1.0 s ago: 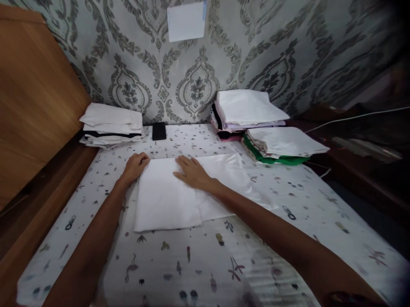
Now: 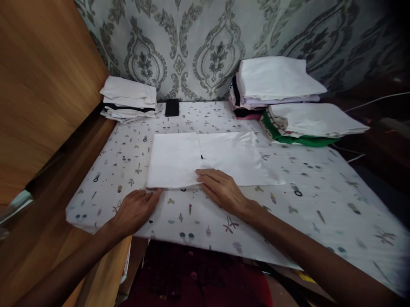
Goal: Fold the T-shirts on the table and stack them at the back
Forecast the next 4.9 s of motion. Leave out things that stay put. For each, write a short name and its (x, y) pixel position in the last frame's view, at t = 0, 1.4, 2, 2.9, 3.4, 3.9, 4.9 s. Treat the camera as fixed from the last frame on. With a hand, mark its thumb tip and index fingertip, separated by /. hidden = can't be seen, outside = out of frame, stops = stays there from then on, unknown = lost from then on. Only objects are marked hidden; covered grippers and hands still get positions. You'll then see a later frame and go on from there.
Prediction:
plain white T-shirt: (202, 159) (203, 159) (197, 159) (225, 155) (231, 157) (238, 156) (240, 155)
left hand: (149, 201)/(160, 192) (142, 189)/(143, 193) (160, 157)/(156, 156) (274, 157)/(263, 143) (282, 163)/(277, 150) (251, 191)/(247, 187) (244, 188)/(244, 191)
right hand: (202, 183)/(194, 182) (199, 192)/(194, 189) (202, 129)/(196, 128) (279, 131)/(253, 125) (300, 135)/(277, 130) (271, 142)/(274, 133) (268, 145)/(267, 138)

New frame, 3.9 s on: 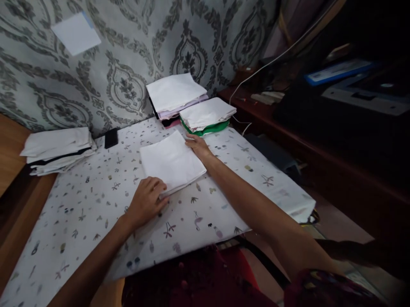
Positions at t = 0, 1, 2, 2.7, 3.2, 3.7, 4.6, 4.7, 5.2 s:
left hand: (168, 193)/(166, 190) (160, 193)/(166, 194) (156, 183)/(156, 185) (178, 188)/(169, 182) (169, 187)/(166, 173) (177, 197)/(176, 177) (142, 145)/(141, 148) (142, 145)/(141, 148) (142, 145)/(144, 145)
right hand: (185, 143)/(186, 135) (185, 146)/(181, 141) (166, 179)/(161, 161) (171, 177)/(166, 179) (170, 176)/(170, 176) (182, 135)/(175, 134) (179, 135)/(171, 132) (171, 140)/(168, 135) (146, 182)/(147, 163)

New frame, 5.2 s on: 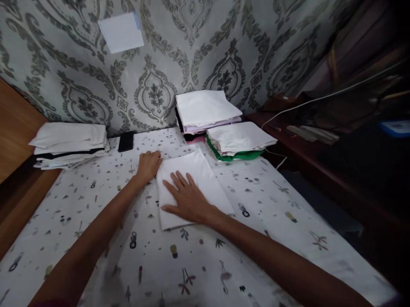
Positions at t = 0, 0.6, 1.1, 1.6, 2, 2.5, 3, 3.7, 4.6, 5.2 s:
plain white T-shirt: (191, 189) (190, 193) (190, 193) (171, 203) (167, 210) (210, 97) (206, 101) (206, 101) (190, 107) (190, 107)
white T-shirt with zigzag stripes: (70, 136) (70, 136) (70, 136) (70, 136) (70, 136) (70, 136) (70, 136) (73, 136) (61, 155) (155, 195)
left hand: (161, 158)/(161, 158) (177, 183)/(174, 170) (164, 205)/(157, 190) (140, 194)/(142, 191) (149, 211)/(147, 197) (182, 98)/(176, 85) unknown
right hand: (162, 207)/(164, 181) (181, 173)/(183, 162) (188, 161)/(186, 156) (191, 171)/(193, 170) (188, 176)/(186, 175) (237, 86)/(234, 89) (225, 97)/(229, 92) (199, 110)/(198, 104) unknown

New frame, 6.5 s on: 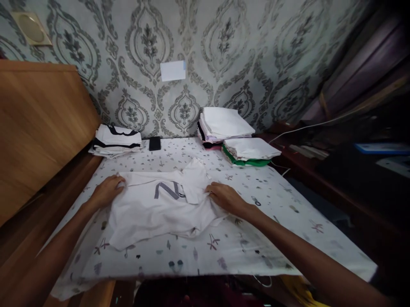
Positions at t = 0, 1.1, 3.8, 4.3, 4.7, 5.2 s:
white T-shirt with zigzag stripes: (163, 203) (165, 204) (169, 190) (171, 188) (172, 189) (173, 192)
left hand: (122, 187)/(124, 183) (122, 187)/(121, 188) (130, 210)/(118, 211) (125, 199)/(116, 200) (116, 214)/(104, 210) (205, 242)/(204, 240)
right hand: (212, 193)/(206, 195) (210, 177)/(212, 177) (218, 220)/(214, 212) (240, 218)/(234, 221) (251, 226)/(250, 232) (230, 225)/(231, 229)

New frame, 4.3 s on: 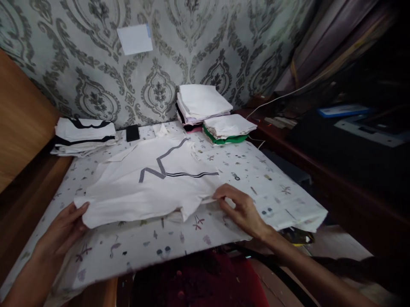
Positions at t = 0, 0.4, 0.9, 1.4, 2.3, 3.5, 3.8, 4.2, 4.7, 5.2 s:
white T-shirt with zigzag stripes: (151, 179) (154, 179) (154, 183) (156, 185) (162, 175) (159, 184) (159, 184) (160, 183) (154, 183) (153, 183)
left hand: (97, 201)/(88, 203) (92, 217)/(79, 216) (189, 224)/(188, 223) (177, 187)/(170, 193) (195, 137)/(198, 137) (137, 158)/(136, 152) (121, 154)/(119, 150) (122, 169)/(120, 162) (125, 196)/(130, 186) (104, 237)/(116, 233)
right hand: (219, 197)/(214, 200) (230, 201)/(230, 206) (210, 204)/(212, 207) (222, 223)/(233, 232) (223, 174)/(223, 177) (178, 151)/(177, 144) (177, 151)/(177, 145) (177, 151)/(176, 146) (171, 184)/(166, 177) (198, 245)/(184, 237)

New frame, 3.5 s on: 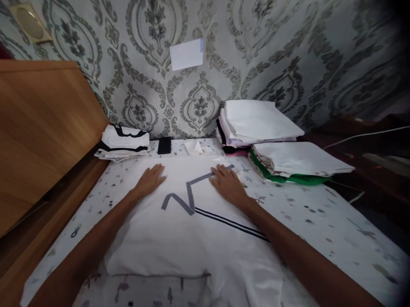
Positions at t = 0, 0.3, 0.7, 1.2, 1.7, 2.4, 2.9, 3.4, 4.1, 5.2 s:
white T-shirt with zigzag stripes: (183, 213) (182, 213) (184, 213) (177, 219) (177, 221) (173, 230) (177, 222) (180, 220) (183, 220) (183, 225)
left hand: (164, 177)/(164, 168) (149, 169)/(148, 162) (146, 186)/(147, 176) (143, 227)/(150, 213) (111, 273)/(124, 272) (99, 260)/(107, 265) (94, 246)/(98, 252) (126, 232)/(122, 210) (246, 271)/(247, 240) (266, 298)/(269, 259)
right hand: (212, 178)/(212, 169) (211, 179)/(212, 169) (210, 179)/(211, 170) (199, 227)/(193, 214) outside outside outside/(190, 300) outside (283, 247)/(284, 251) outside

